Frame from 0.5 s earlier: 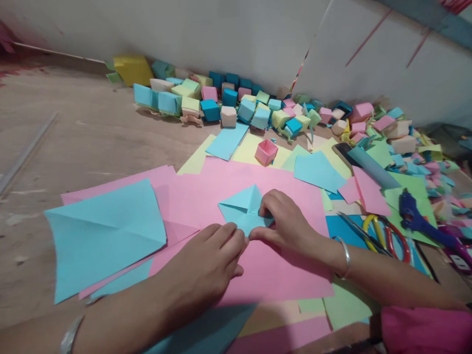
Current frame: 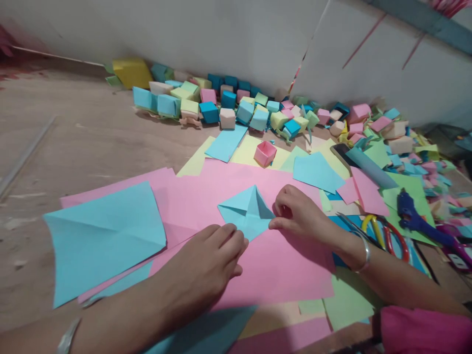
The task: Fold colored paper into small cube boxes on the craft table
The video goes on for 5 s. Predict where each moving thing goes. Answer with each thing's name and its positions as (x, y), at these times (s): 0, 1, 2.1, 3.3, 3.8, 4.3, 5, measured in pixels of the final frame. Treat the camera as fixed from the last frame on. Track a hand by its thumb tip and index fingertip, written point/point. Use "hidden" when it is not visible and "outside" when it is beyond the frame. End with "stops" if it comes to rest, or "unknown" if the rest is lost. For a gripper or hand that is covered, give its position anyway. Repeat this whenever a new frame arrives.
small folded light blue paper: (247, 213) (241, 218) (245, 224) (241, 239) (236, 229) (206, 215) (218, 222)
left hand: (242, 264)/(239, 258) (230, 243)/(235, 249) (232, 225)/(231, 223) (228, 230)/(229, 238) (215, 220)/(222, 225) (221, 221)/(236, 202) (224, 228)/(230, 235)
right hand: (269, 223)/(284, 217) (258, 245)/(251, 240) (260, 228)/(263, 235) (261, 241)/(256, 240) (269, 234)/(259, 227) (240, 246)/(230, 227) (239, 223)/(225, 220)

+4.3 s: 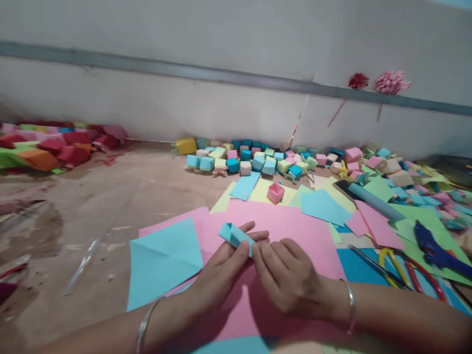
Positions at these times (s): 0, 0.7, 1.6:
small folded light blue paper: (238, 238) (246, 243) (252, 249)
left hand: (249, 240)/(257, 230) (250, 249)/(254, 257) (255, 251)/(259, 264)
right hand: (262, 264)/(254, 248) (261, 244)/(252, 241) (263, 246)/(262, 252)

